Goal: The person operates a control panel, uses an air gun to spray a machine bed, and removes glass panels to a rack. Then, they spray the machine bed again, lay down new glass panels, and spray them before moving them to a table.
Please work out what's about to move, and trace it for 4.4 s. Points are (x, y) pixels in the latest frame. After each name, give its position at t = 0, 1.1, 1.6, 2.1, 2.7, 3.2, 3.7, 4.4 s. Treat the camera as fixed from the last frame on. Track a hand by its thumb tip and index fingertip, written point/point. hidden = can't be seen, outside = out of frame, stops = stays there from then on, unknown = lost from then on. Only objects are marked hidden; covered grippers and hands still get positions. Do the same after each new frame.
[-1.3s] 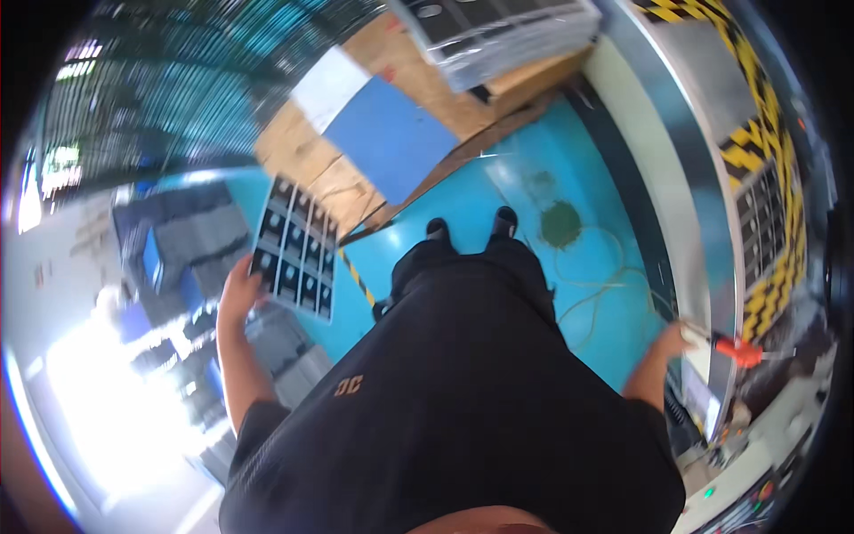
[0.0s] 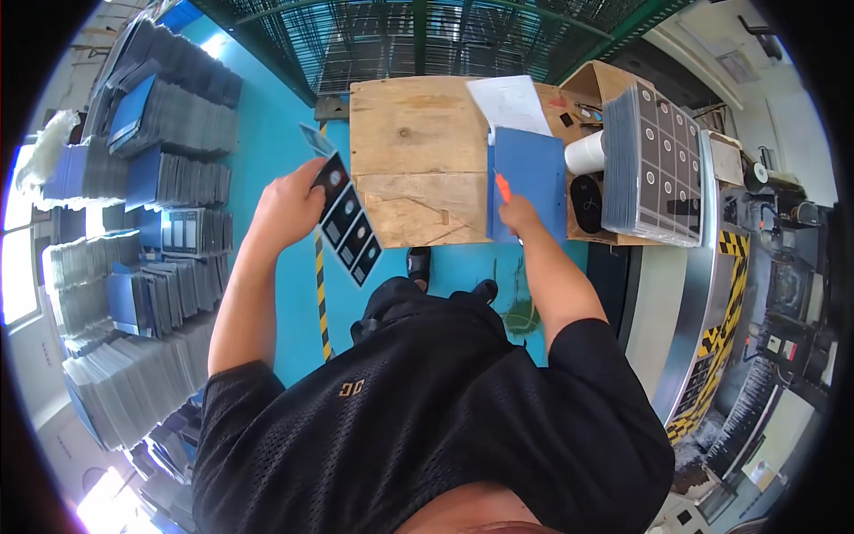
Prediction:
glass panel with black printed grid: (342, 211) (329, 168) (413, 140) (401, 188) stops
orange air gun: (504, 191) (490, 156) (532, 361) (506, 299) (427, 230) (457, 216) (455, 271) (458, 257)
left hand: (316, 187)/(323, 160) (286, 170)/(300, 141) (348, 162)/(347, 141) (351, 228)/(356, 229) (342, 219)/(358, 227) (346, 219)/(359, 226) (348, 220)/(359, 228) (360, 230)/(362, 228)
right hand: (501, 206)/(506, 211) (473, 164)/(477, 185) (520, 358)/(528, 377) (503, 316)/(520, 319) (424, 249)/(443, 255) (450, 231)/(465, 239) (456, 292)/(476, 292) (455, 269)/(469, 272)

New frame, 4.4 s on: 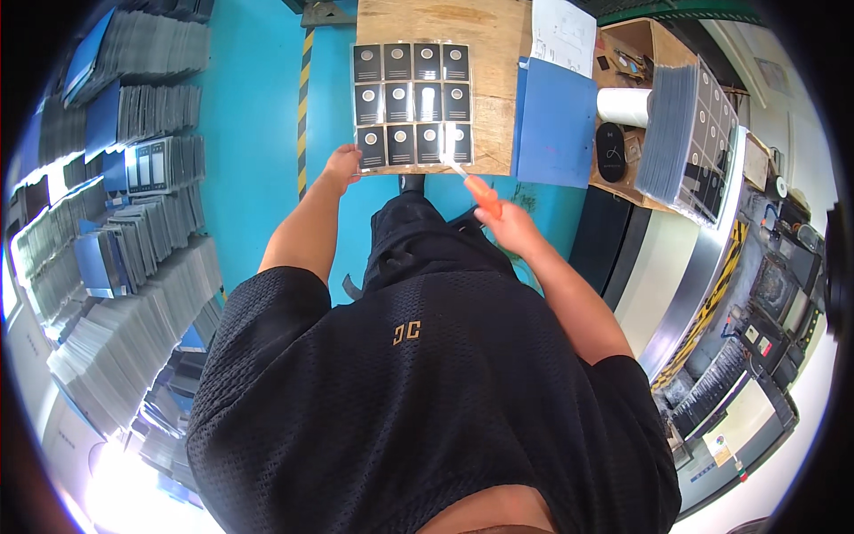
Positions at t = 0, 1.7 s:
glass panel with black printed grid: (412, 105) (437, 109)
orange air gun: (482, 194) (532, 336)
left hand: (360, 152)/(361, 149) (410, 86)/(401, 86)
right hand: (479, 207)/(491, 210) (531, 339)/(527, 353)

